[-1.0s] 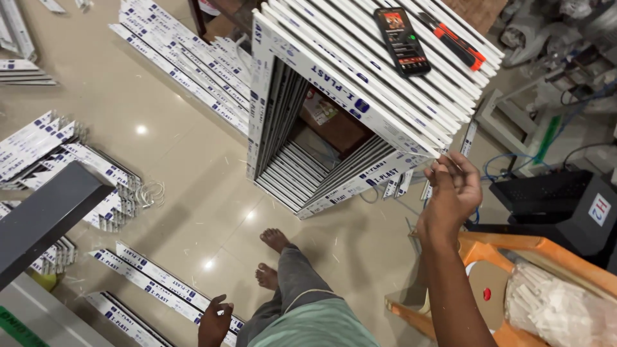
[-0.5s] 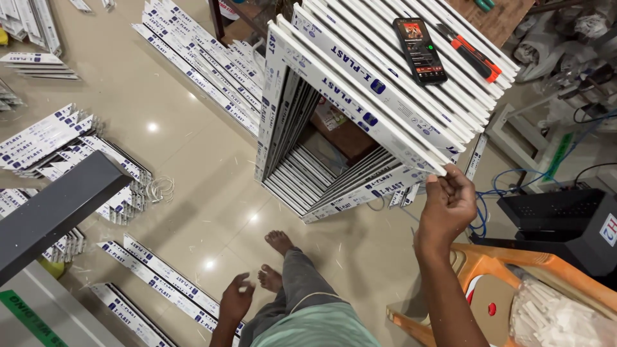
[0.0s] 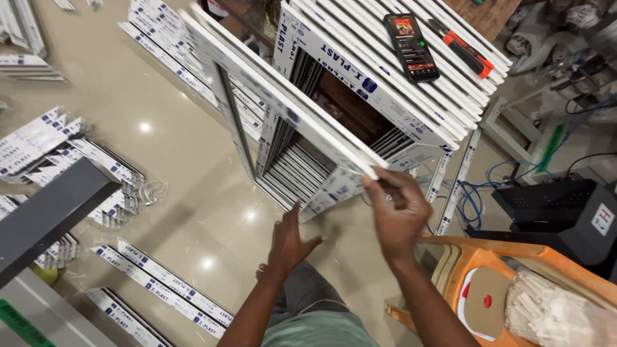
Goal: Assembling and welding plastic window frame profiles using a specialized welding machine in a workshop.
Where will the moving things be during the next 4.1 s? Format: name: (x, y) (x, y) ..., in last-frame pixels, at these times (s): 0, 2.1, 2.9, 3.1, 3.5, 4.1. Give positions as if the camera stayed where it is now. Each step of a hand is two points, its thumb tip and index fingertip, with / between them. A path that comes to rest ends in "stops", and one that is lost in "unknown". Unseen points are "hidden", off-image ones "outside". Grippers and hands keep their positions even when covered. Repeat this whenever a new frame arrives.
white welded PVC window frame: (284, 108) (311, 205) (356, 202) (363, 206) (337, 189) (336, 168)
left hand: (321, 237)/(299, 199) (162, 103)/(165, 105) (235, 134)/(246, 137) (251, 143)/(261, 148) (262, 152)/(273, 153) (273, 138)/(280, 144)
right hand: (370, 179)/(379, 167) (481, 318)/(485, 316) (496, 283)/(526, 287) (482, 264)/(511, 264) (399, 220)/(445, 191) (298, 151)/(319, 115)

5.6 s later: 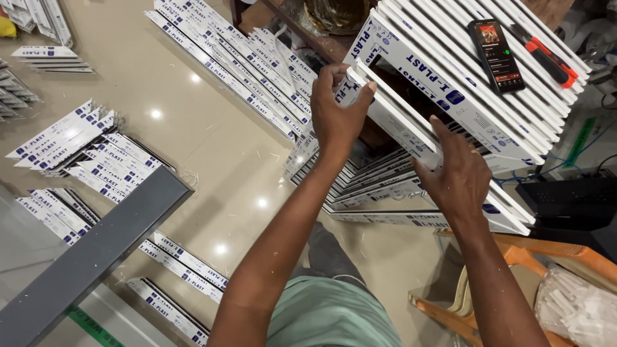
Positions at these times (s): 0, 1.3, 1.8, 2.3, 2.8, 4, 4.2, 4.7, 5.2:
left hand: (373, 86)/(347, 72) (345, 58)/(341, 62) (324, 110)/(324, 111) (252, 221)/(245, 219) (230, 315)/(223, 313) outside outside outside outside
right hand: (413, 165)/(435, 121) (412, 150)/(428, 123) (395, 164)/(400, 151) (318, 192)/(316, 177) (236, 296)/(221, 286) outside outside outside outside

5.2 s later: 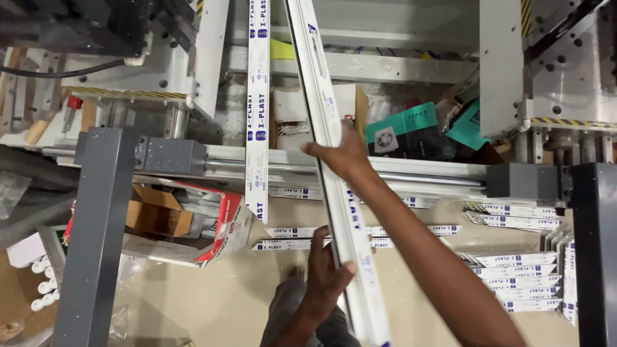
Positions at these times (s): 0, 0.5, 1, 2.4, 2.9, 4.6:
long white slotted PVC profile: (333, 159) (357, 97) (411, 61) (457, 28) (466, 22) (393, 9)
left hand: (354, 264)/(340, 225) (367, 111)/(345, 99) (343, 47)/(318, 50) (392, 3)/(381, 15) (397, 13)/(376, 19) (367, 78)/(352, 3)
right hand: (306, 148)/(327, 129) (429, 219)/(447, 173) (457, 141)/(478, 117) (517, 114)/(528, 121) (474, 130)/(505, 84) outside

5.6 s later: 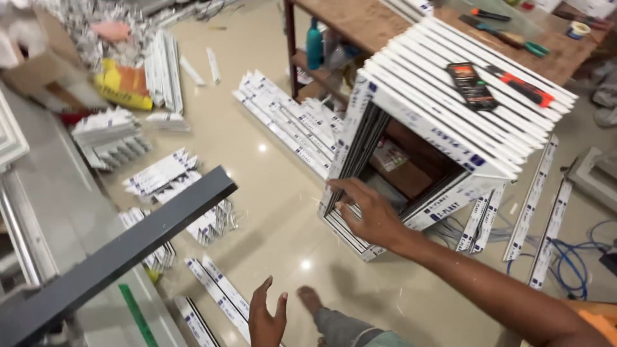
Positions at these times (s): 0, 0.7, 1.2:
left hand: (285, 294)/(270, 278) (476, 47)/(468, 29) (457, 46)/(448, 38)
right hand: (339, 204)/(330, 179) (479, 18)/outside (419, 40)/(423, 9)

